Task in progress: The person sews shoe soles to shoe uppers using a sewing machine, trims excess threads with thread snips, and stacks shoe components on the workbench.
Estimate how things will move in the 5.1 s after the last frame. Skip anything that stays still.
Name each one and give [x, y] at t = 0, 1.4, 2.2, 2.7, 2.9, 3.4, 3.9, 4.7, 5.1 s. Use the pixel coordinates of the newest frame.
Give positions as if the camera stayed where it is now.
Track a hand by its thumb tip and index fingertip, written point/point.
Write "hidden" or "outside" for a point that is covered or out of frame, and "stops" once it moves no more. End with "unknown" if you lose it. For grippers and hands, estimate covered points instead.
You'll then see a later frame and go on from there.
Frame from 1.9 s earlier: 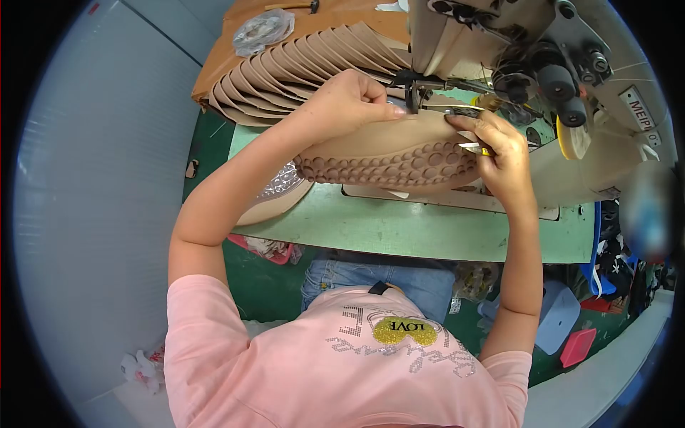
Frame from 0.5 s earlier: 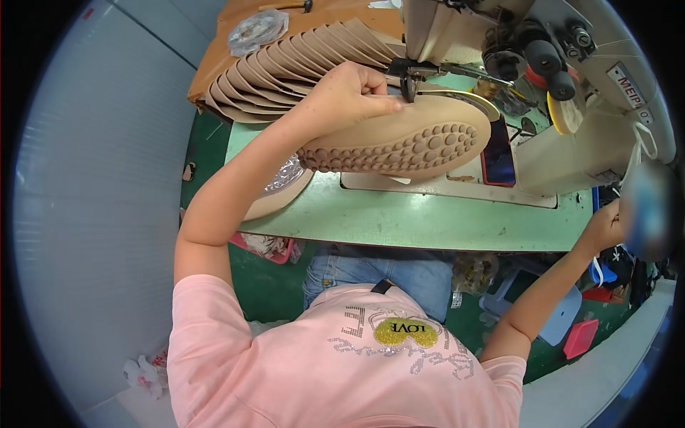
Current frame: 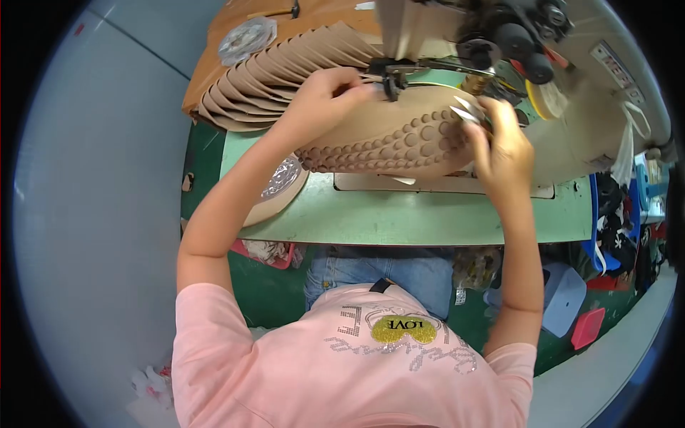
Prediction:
beige studded-sole shoe: [433, 86] [340, 89] [259, 129] [266, 181] [260, 179] [239, 168] [282, 136] [273, 102] [213, 107]
yellow-handled thread snips: [474, 116] [485, 189] [370, 188] [275, 146] [285, 152] [312, 132] [417, 191] [418, 211] [420, 210]
left hand: [369, 96]/[355, 97] [316, 147]/[321, 107] [246, 148]/[251, 124] [267, 192]/[270, 151] [263, 188]/[258, 151] [239, 175]/[239, 145] [286, 210]/[277, 182] [261, 190]/[257, 187] [174, 118]/[175, 109]
right hand: [465, 125]/[478, 103] [486, 189]/[483, 179] [358, 192]/[362, 151] [280, 158]/[283, 138] [286, 154]/[293, 141] [317, 151]/[327, 149] [415, 200]/[424, 193] [417, 216]/[423, 205] [418, 215]/[422, 207]

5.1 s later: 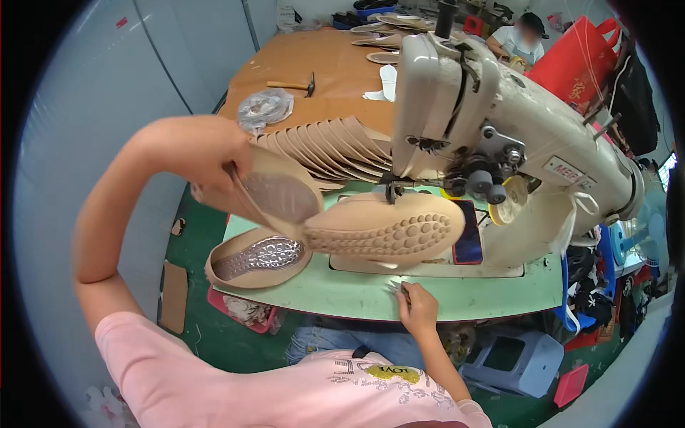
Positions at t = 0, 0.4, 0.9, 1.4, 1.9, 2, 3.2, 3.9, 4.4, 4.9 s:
beige studded-sole shoe: [385, 227] [385, 227] [385, 227] [385, 227] [385, 227] [385, 227] [413, 225] [414, 227] [414, 221] [412, 214]
beige studded-sole shoe: [268, 193] [385, 34] [372, 134] [371, 143] [371, 155] [372, 156] [366, 162] stops
yellow-handled thread snips: [401, 290] [405, 290] [406, 291] [408, 294] [416, 294] [426, 295] [406, 259] [411, 247] [414, 292] [410, 290]
left hand: [223, 184]/[224, 176] [351, 69]/[347, 67] [366, 141]/[351, 133] [359, 147]/[344, 137] [356, 164]/[351, 148] [362, 164]/[357, 149] [382, 218]/[385, 234] [385, 222]/[397, 223] [389, 226]/[401, 228] [390, 228]/[395, 241]
right hand: [400, 294]/[404, 288] [401, 293]/[406, 288] [401, 292]/[407, 287] [403, 297]/[412, 290] [409, 289]/[411, 280] [417, 288]/[419, 280] [410, 250]/[403, 223] [418, 246]/[406, 219] [418, 280]/[404, 253] [415, 271]/[399, 252]

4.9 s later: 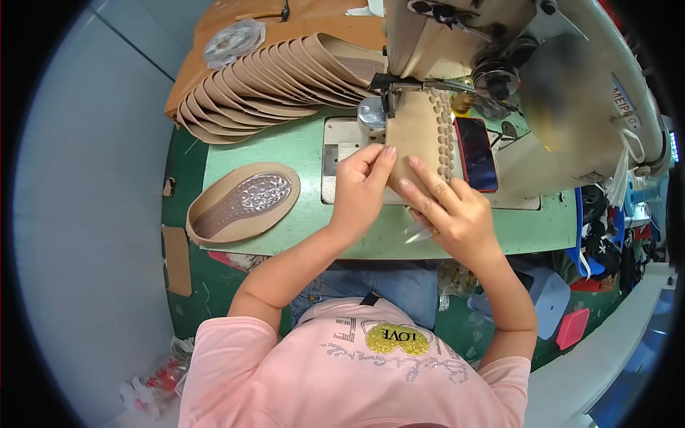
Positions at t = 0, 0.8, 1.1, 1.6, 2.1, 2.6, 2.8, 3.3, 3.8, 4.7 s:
yellow-handled thread snips: [424, 230] [434, 204] [439, 204] [435, 203] [435, 193] [432, 184] [434, 170] [432, 178] [422, 187] [426, 166]
left hand: [393, 150]/[400, 165] [390, 148]/[408, 153] [395, 160]/[414, 164] [391, 158]/[409, 162] [397, 154]/[420, 154] [397, 153]/[417, 150] [396, 140]/[417, 136] [397, 140]/[416, 137] [393, 157]/[407, 152] [417, 168]/[423, 153]
right hand: [427, 205]/[407, 180] [431, 194]/[409, 155] [433, 194]/[412, 159] [430, 192]/[408, 159] [437, 178]/[414, 150] [438, 171]/[411, 141] [438, 160]/[411, 126] [441, 157]/[414, 125] [441, 178]/[414, 141] [445, 159]/[417, 124]

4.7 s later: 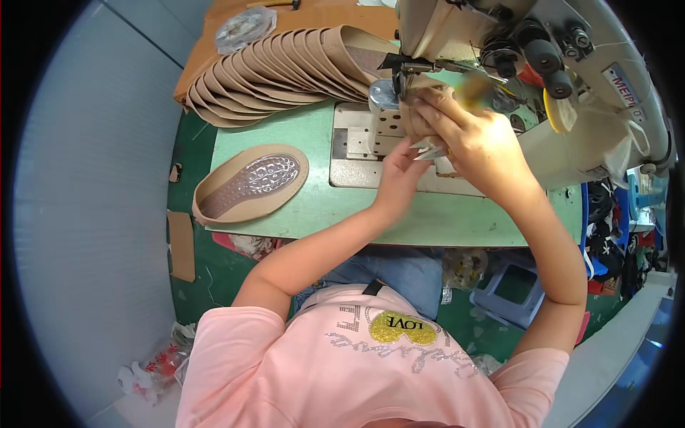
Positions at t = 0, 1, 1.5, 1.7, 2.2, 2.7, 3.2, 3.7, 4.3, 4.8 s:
beige studded-sole shoe: [426, 107] [426, 114] [422, 111] [422, 112] [423, 111] [420, 137] [416, 135] [416, 133] [412, 135] [409, 136]
yellow-handled thread snips: [435, 150] [424, 168] [431, 151] [432, 151] [441, 163] [428, 156] [429, 142] [431, 148] [434, 141] [437, 127]
left hand: [426, 153]/[431, 139] [412, 152]/[419, 143] [410, 148]/[420, 134] [413, 133]/[422, 135] [417, 142]/[422, 137] [407, 168]/[409, 164] [409, 153]/[410, 157] [411, 147]/[408, 154] [404, 145]/[394, 169] [403, 131]/[407, 149]
right hand: [453, 143]/[426, 107] [446, 156]/[424, 122] [442, 140]/[423, 113] [443, 137]/[425, 113] [456, 143]/[431, 112] [438, 145]/[431, 131] [442, 134]/[423, 103] [443, 129]/[424, 95] [441, 129]/[426, 97] [435, 114]/[422, 85]

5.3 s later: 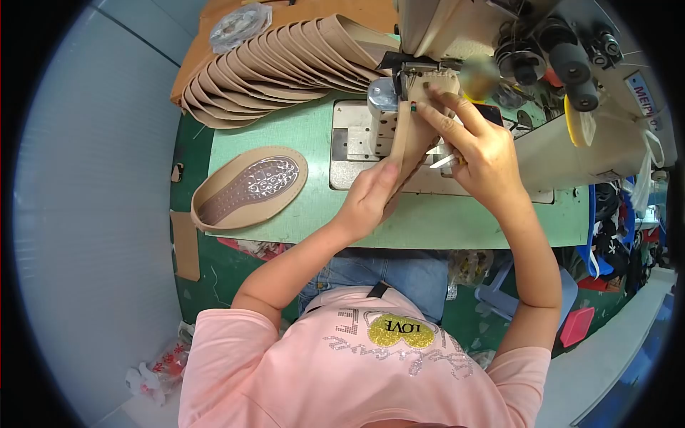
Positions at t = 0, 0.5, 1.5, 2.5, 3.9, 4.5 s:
beige studded-sole shoe: [415, 139] [416, 142] [424, 161] [433, 153] [447, 120] [435, 98]
yellow-handled thread snips: [449, 158] [446, 154] [449, 152] [437, 260] [499, 194] [510, 156]
left hand: [393, 163]/[417, 158] [403, 165]/[418, 163] [410, 143]/[428, 159] [400, 127]/[423, 142] [386, 114]/[392, 126] [387, 65]/[385, 75]
right hand: [447, 140]/[426, 107] [450, 139]/[425, 110] [454, 137]/[430, 105] [440, 228]/[428, 216] [477, 164]/[474, 141] [485, 142]/[478, 116]

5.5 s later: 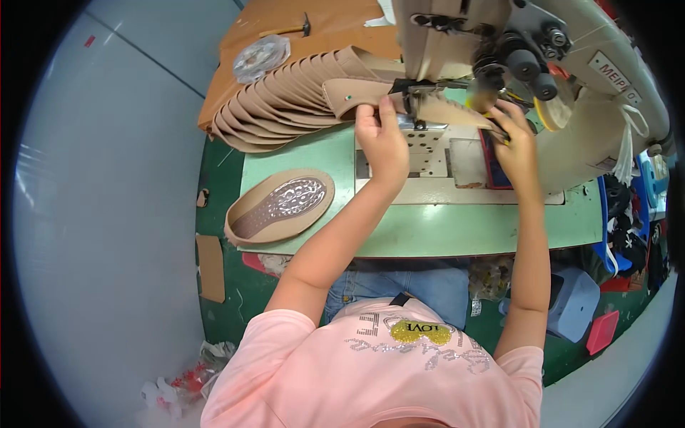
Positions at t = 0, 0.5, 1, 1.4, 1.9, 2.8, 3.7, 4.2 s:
beige studded-sole shoe: [407, 104] [395, 104] [395, 106] [391, 106] [405, 113] stops
beige studded-sole shoe: [280, 205] [280, 205] [280, 205] [280, 205] [280, 205] [397, 238] [403, 180] [399, 161]
yellow-handled thread snips: [499, 133] [625, 196] [630, 196] [557, 208] [460, 221] [478, 235] [492, 153] [497, 128]
left hand: [383, 97]/[391, 107] [385, 95]/[393, 106] [384, 97]/[392, 105] [383, 94]/[392, 104] [368, 216]/[368, 175] [398, 216]/[390, 217] [391, 148]/[381, 153] [391, 121]/[373, 130]
right hand: [502, 132]/[491, 105] [626, 187]/[628, 165] [629, 190]/[628, 165] [592, 202]/[593, 179] [458, 219]/[453, 209] [450, 233]/[457, 228] [461, 160]/[467, 163] [463, 125]/[463, 129]

